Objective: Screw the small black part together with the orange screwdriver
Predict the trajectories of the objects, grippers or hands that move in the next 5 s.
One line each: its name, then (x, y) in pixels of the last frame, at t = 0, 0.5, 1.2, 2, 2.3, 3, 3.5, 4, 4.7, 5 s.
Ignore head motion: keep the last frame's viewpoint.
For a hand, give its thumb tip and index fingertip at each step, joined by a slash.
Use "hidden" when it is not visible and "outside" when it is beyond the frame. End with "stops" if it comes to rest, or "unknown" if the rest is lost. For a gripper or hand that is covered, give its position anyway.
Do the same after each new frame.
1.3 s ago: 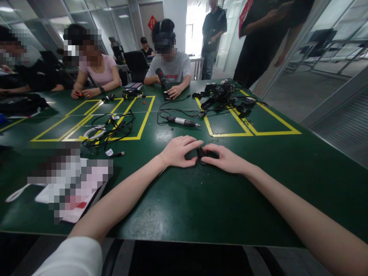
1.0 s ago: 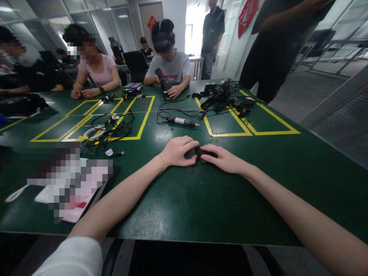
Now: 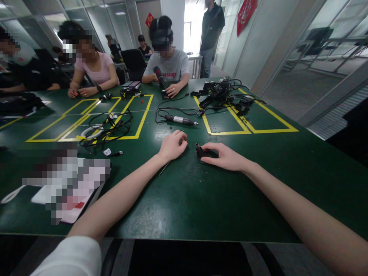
black mount bracket with round base: (205, 153) (207, 144) (205, 147) (204, 151) (205, 150) (295, 148) (310, 150) (334, 153) stops
small black cone cap: hidden hidden (189, 154) (189, 154) (189, 154) (189, 154) (189, 154) (167, 164) (232, 159) (265, 157)
left hand: (184, 141)/(186, 140) (186, 141)/(186, 142) (186, 140)/(185, 142) (191, 141)/(188, 142) (189, 141)/(187, 142) (189, 141)/(188, 142) (188, 141)/(188, 142) stops
right hand: (200, 160)/(196, 155) (206, 146)/(203, 141) (205, 152)/(199, 138) (201, 160)/(195, 145) (201, 159)/(195, 145) (280, 151)/(285, 141) (291, 141)/(293, 130) (161, 168)/(166, 164) unknown

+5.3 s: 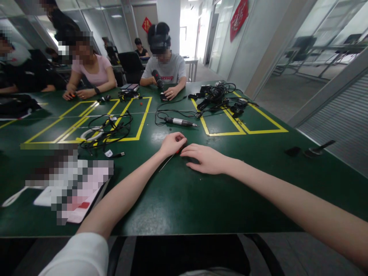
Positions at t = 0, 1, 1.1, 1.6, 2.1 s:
right hand: (188, 164)/(180, 160) (201, 180)/(199, 179) (200, 179)/(197, 179) (204, 179)/(199, 184) (256, 167)/(248, 169)

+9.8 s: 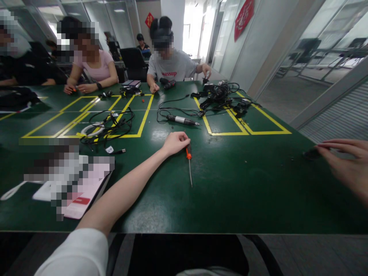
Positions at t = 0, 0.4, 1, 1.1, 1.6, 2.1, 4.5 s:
right hand: (317, 148)/(321, 152) (316, 149)/(323, 157) (314, 151)/(319, 156) (314, 151)/(319, 155) (314, 152)/(316, 154) (305, 148)/(338, 152) unknown

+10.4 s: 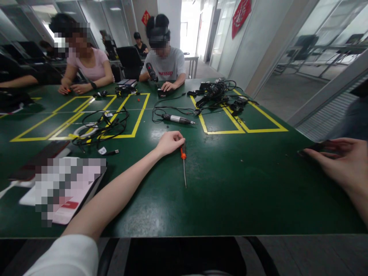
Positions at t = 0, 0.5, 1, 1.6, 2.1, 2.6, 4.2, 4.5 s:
black mount bracket with round base: (318, 147) hidden hidden (312, 151) (312, 153) hidden hidden hidden

